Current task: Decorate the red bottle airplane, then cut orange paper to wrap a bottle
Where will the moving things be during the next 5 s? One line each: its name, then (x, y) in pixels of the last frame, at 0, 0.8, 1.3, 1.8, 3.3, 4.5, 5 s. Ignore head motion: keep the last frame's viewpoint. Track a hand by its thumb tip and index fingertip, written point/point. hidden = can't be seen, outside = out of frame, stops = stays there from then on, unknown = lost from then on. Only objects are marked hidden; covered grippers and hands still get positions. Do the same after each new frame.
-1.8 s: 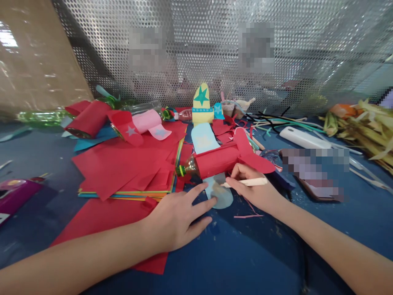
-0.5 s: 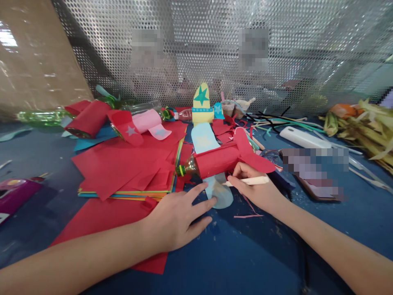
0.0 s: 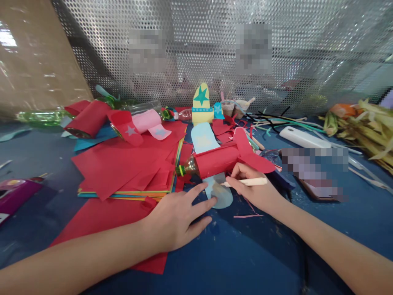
cream marker pen: (245, 182) (245, 184) (245, 183) (246, 186) (245, 183) (244, 186) (239, 187)
right hand: (227, 178)/(237, 183) (226, 180)/(235, 185) (227, 179)/(236, 184) (226, 184)/(231, 184) (228, 180)/(238, 184) (225, 184)/(236, 187) (220, 187)/(229, 188)

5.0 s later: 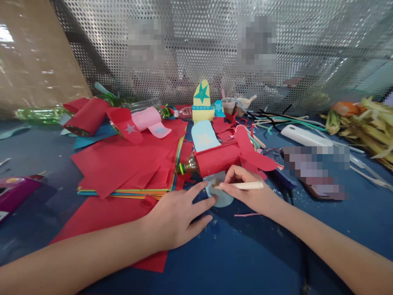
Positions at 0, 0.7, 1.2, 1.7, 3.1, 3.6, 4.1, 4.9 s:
cream marker pen: (240, 186) (242, 185) (246, 183) (247, 184) (277, 185) (318, 163) (282, 152) (287, 151)
left hand: (208, 215)/(214, 201) (209, 216)/(215, 201) (208, 216)/(215, 200) (207, 217)/(214, 200) (207, 216)/(215, 199) (213, 227)/(217, 214) (213, 229)/(216, 214) (182, 170)/(185, 154)
right hand: (220, 185)/(230, 186) (221, 184)/(231, 186) (228, 179)/(237, 183) (229, 180)/(239, 185) (255, 167)/(259, 182) (305, 148)/(318, 146) (263, 145)/(264, 139) (268, 139)/(266, 139)

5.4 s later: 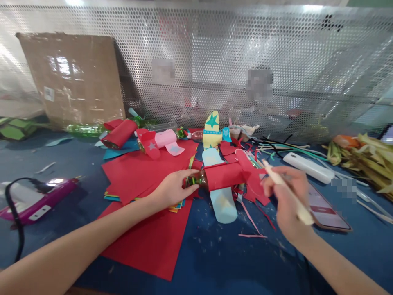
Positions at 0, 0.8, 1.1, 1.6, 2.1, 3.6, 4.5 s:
cream marker pen: (273, 185) (249, 202) (248, 204) (244, 201) (240, 197) (245, 198) (244, 222)
left hand: (197, 185)/(198, 173) (204, 189)/(205, 170) (201, 186)/(205, 170) (205, 192)/(215, 180) stops

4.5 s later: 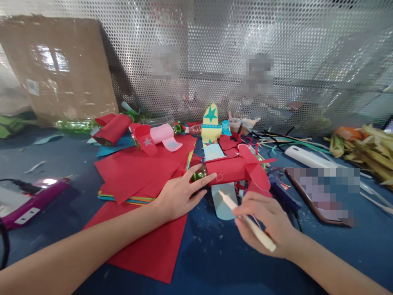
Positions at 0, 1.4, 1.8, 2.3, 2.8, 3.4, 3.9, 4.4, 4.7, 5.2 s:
cream marker pen: (247, 220) (249, 191) (247, 193) (247, 194) (251, 195) (251, 191) (265, 190) (258, 188) (255, 189) (255, 192)
right hand: (242, 216)/(238, 218) (245, 188)/(248, 192) (243, 189)/(245, 193) (244, 191)/(245, 194) (246, 188)/(248, 194) (248, 186)/(250, 191) (258, 184)/(263, 189) (252, 184)/(255, 189) (250, 185)/(253, 189) (250, 187)/(253, 193)

